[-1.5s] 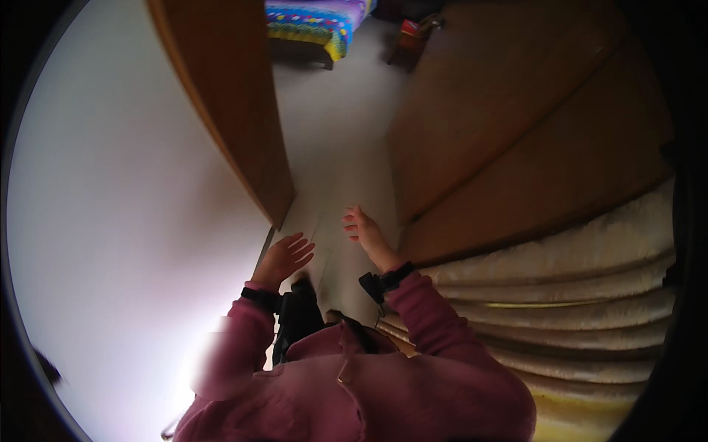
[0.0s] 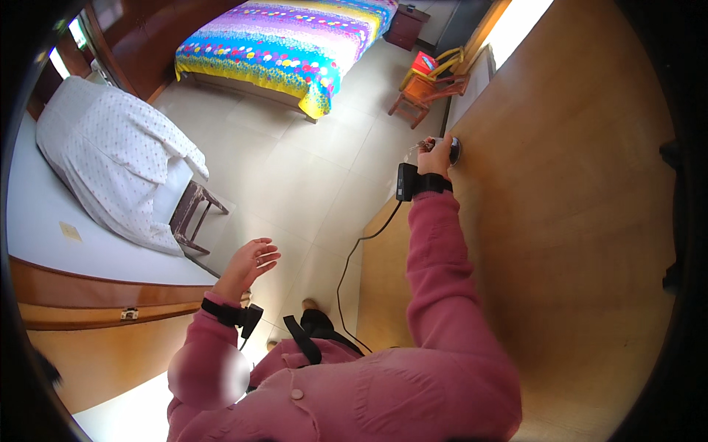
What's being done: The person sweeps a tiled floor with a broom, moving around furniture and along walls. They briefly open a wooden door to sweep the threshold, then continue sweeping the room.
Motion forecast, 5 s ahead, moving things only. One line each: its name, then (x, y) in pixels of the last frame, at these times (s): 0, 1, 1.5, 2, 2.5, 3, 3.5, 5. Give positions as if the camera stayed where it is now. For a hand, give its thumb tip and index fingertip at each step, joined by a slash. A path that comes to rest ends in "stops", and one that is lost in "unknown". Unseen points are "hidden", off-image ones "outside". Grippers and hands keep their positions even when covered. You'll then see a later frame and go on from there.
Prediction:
wooden door with silver knob: (520, 221) (456, 242) (226, 386) (145, 363) (183, 344) (181, 337) (179, 342) (160, 356)
left hand: (262, 246)/(270, 243) (213, 297)/(222, 290) (174, 349)/(182, 344) (166, 338)/(173, 333) (177, 337)/(185, 333) (178, 341)/(185, 337) (177, 341)/(183, 337) (170, 380)/(172, 375)
right hand: (451, 135)/(439, 139) (366, 136)/(360, 139) (230, 185)/(228, 190) (177, 222)/(180, 232) (194, 228)/(199, 234) (198, 232)/(210, 230) (195, 237)/(207, 233) (183, 294)/(185, 285)

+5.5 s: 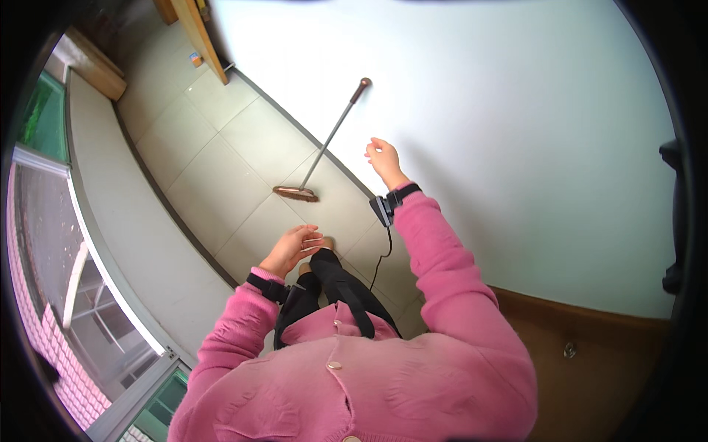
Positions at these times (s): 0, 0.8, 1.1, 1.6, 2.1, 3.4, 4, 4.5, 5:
brown broom with metal handle: (326, 144) (326, 144) (280, 152) (258, 177) (285, 181) (219, 170) (162, 126) (188, 130) (163, 112)
left hand: (309, 231)/(316, 230) (305, 180)/(319, 191) (303, 180)/(306, 184) (247, 213)/(246, 215) (260, 197)/(256, 199) (210, 190)/(207, 194) (153, 158)/(153, 160) (184, 147)/(182, 149) (161, 134)/(162, 136)
right hand: (368, 148)/(372, 140) (321, 159)/(322, 154) (288, 175)/(292, 170) (265, 206)/(254, 212) (283, 202)/(279, 204) (220, 198)/(219, 200) (161, 161)/(164, 164) (197, 153)/(195, 157) (170, 138)/(170, 142)

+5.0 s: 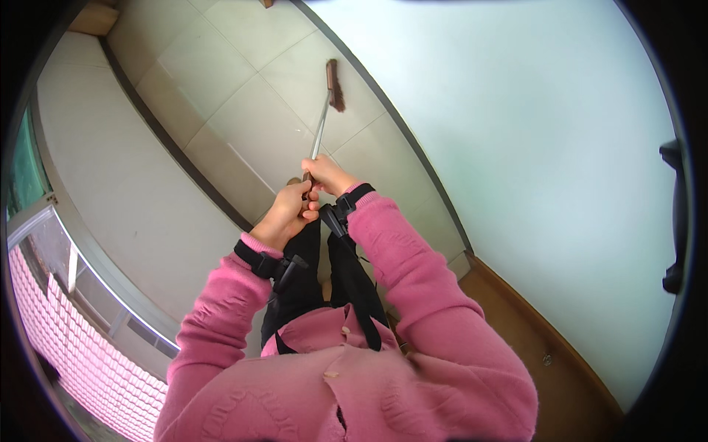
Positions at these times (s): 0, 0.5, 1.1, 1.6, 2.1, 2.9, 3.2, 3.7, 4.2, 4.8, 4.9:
brown broom with metal handle: (319, 137) (341, 187) (293, 152) (367, 135) (373, 76) (443, 60) (486, 103) (463, 263) (455, 291) (432, 260) (428, 251)
left hand: (310, 182)/(315, 188) (329, 215)/(333, 222) (301, 197)/(307, 203) (361, 164)/(364, 167) (401, 127)/(407, 130) (485, 109)/(494, 113) (487, 156)/(493, 158) (471, 226)/(474, 222) (448, 256)/(450, 251) (444, 202)/(446, 198) (446, 192)/(448, 188)
right hand: (306, 165)/(308, 176) (325, 204)/(327, 211) (291, 182)/(294, 191) (354, 156)/(358, 161) (367, 120)/(375, 130) (449, 101)/(454, 111) (502, 144)/(509, 150) (530, 252)/(507, 241) (485, 264)/(475, 264) (492, 227)/(482, 226) (499, 222)/(488, 220)

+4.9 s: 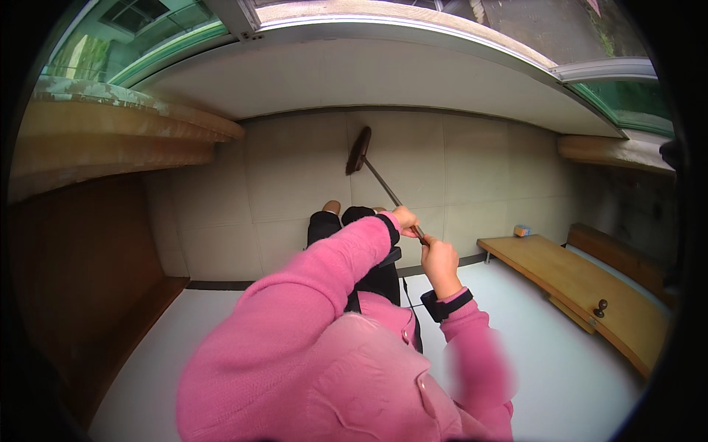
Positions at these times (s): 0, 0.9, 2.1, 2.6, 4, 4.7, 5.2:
brown broom with metal handle: (386, 187) (420, 166) (508, 210) (505, 192) (531, 175) (546, 208) (567, 229)
left hand: (419, 219)/(417, 222) (442, 191)/(442, 196) (520, 236)/(518, 242) (507, 216)/(503, 221) (527, 201)/(524, 205) (540, 228)/(537, 231) (559, 242)/(557, 245)
right hand: (428, 242)/(426, 235) (468, 208)/(467, 203) (537, 254)/(538, 248) (532, 238)/(531, 233) (550, 216)/(549, 212) (560, 245)/(560, 242) (570, 257)/(570, 254)

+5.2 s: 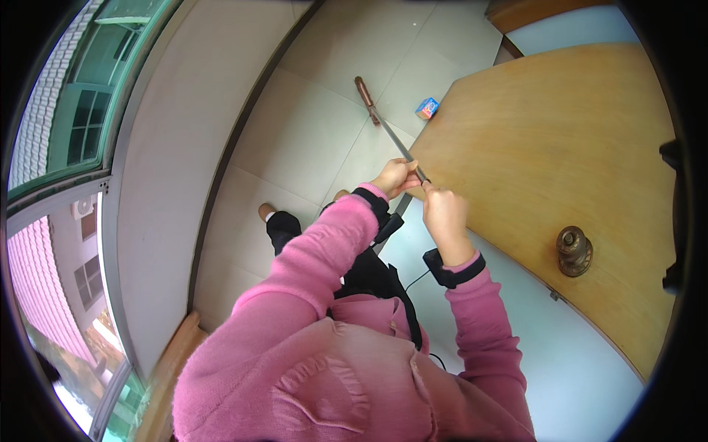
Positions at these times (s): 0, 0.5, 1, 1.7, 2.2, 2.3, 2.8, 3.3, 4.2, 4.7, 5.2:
brown broom with metal handle: (396, 140) (301, 166) (345, 95) (308, 85) (373, 76) (357, 77) (384, 108) (384, 165) (393, 116) (418, 99) (441, 85)
left hand: (416, 160)/(419, 165) (332, 169)/(333, 176) (381, 118)/(378, 124) (346, 107)/(343, 114) (393, 111)/(384, 115) (381, 114)/(374, 119) (389, 137)/(389, 149) (375, 184)/(370, 189) (371, 91)/(369, 91) (396, 59)/(393, 62) (442, 52)/(436, 53)
right hand: (430, 195)/(428, 187) (359, 192)/(356, 182) (397, 129)/(396, 120) (365, 114)/(366, 109) (410, 123)/(410, 115) (398, 130)/(399, 123) (398, 159)/(402, 154) (404, 197)/(382, 196) (363, 107)/(361, 109) (387, 83)/(384, 85) (424, 76)/(419, 76)

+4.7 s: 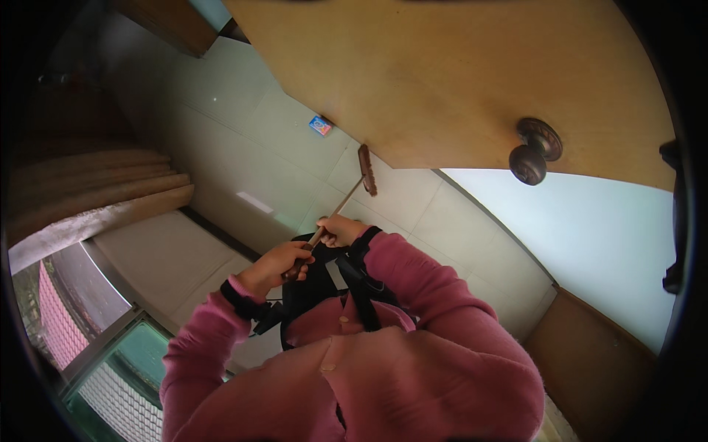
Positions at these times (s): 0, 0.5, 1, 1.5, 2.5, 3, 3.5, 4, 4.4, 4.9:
brown broom with metal handle: (337, 208) (315, 171) (267, 159) (277, 202) (226, 142) (193, 104) (173, 161) (170, 117) (169, 128) (210, 158)
left hand: (309, 252)/(311, 252) (284, 186)/(286, 190) (229, 162)/(230, 167) (243, 196)/(241, 198) (195, 127)/(193, 131) (159, 98)/(159, 99) (152, 144)/(148, 144) (143, 110)/(142, 112) (135, 109)/(141, 108) (171, 125)/(177, 126)
right hand: (318, 224)/(322, 231) (303, 177)/(304, 184) (251, 161)/(247, 172) (269, 190)/(262, 194) (219, 133)/(214, 139) (183, 96)/(186, 101) (174, 149)/(182, 159) (167, 107)/(168, 112) (165, 114)/(164, 115) (179, 141)/(188, 151)

